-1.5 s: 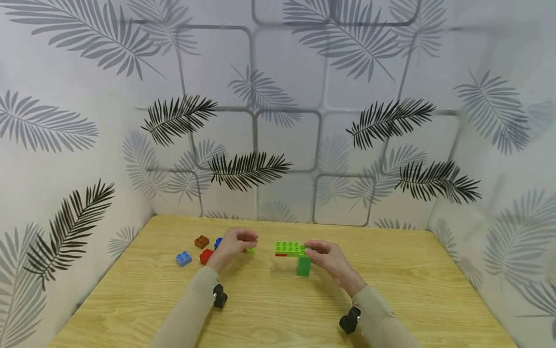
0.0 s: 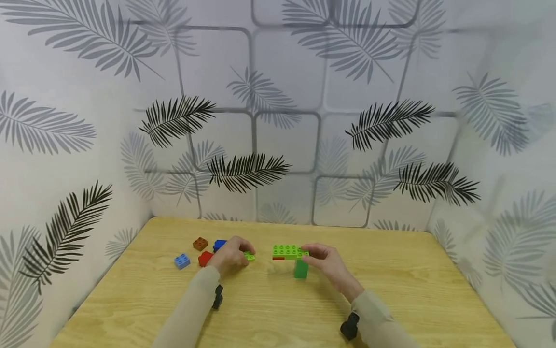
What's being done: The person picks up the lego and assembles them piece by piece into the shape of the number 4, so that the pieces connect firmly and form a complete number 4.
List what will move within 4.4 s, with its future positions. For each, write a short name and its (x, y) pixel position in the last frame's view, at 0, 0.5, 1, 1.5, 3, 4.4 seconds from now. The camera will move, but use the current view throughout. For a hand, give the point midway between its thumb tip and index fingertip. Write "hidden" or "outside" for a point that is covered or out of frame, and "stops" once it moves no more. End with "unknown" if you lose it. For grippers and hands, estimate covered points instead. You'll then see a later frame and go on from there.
small lime green square lego plate: (249, 257) (255, 252) (260, 238) (267, 235) (301, 247) (303, 249)
left hand: (254, 252) (260, 245) (266, 233) (273, 229) (302, 242) (304, 245)

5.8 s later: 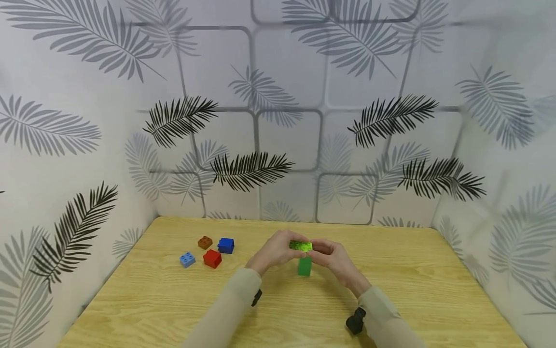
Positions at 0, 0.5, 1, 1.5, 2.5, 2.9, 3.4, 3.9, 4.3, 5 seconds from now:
dark blue lego brick: (226, 246) (226, 246) (226, 246) (226, 246) (226, 246) (228, 243) (230, 244) (244, 232) (255, 229) (267, 226)
left hand: (308, 243) (307, 244) (292, 236) (269, 231) (241, 231) (238, 236) (240, 237) (253, 223) (263, 221) (274, 219)

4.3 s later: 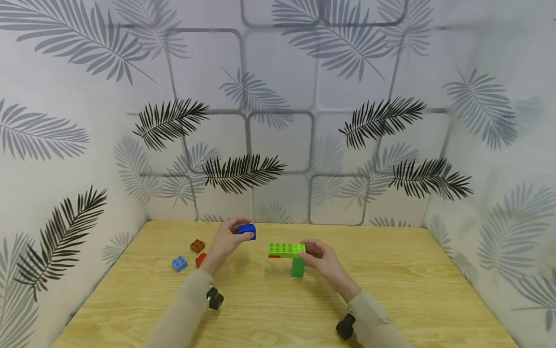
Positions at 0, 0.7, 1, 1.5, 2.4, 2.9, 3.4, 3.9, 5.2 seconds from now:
dark blue lego brick: (247, 232) (258, 229) (270, 231) (281, 232) (296, 240) stops
left hand: (255, 223) (266, 221) (275, 225) (286, 226) (298, 233) (300, 235) (301, 236) (301, 236) (298, 232)

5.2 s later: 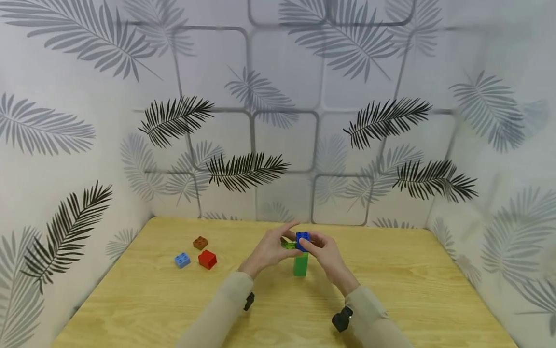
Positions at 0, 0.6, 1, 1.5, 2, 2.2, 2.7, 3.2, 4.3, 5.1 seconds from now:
red lego brick: (208, 259) (208, 259) (208, 259) (208, 259) (208, 259) (208, 259) (209, 259) (211, 260) (232, 243) (246, 236)
left hand: (301, 231) (280, 224) (268, 227) (249, 235) (229, 242) (225, 246) (221, 253) (220, 255) (242, 236) (257, 231)

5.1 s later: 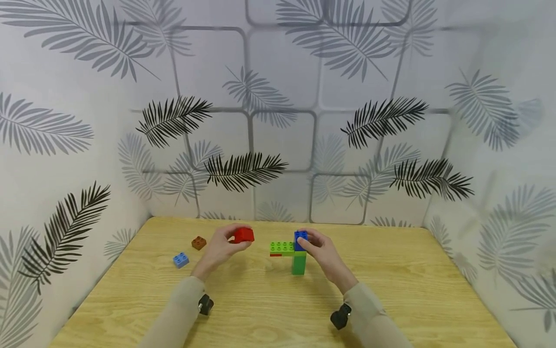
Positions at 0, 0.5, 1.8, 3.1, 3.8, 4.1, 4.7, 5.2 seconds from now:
red lego brick: (244, 235) (257, 235) (276, 243) stops
left hand: (255, 230) (265, 227) (283, 240) (282, 235) (264, 237) (253, 236) (228, 233) (211, 228)

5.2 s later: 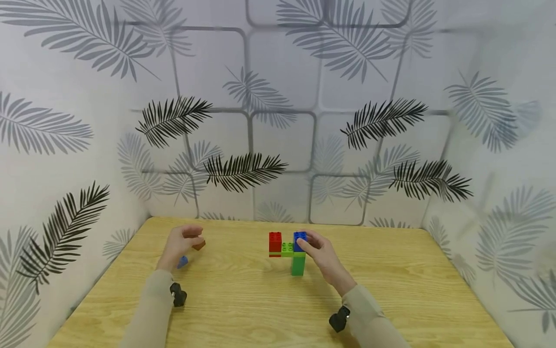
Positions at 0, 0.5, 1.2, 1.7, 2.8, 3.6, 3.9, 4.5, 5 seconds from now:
brown square lego piece: (199, 245) (199, 242) (204, 247) (213, 242) (247, 227) (270, 225) (277, 227) (292, 230) (300, 234)
left hand: (211, 228) (209, 233) (214, 240) (220, 233) (254, 220) (275, 221) (282, 223) (295, 226) (303, 230)

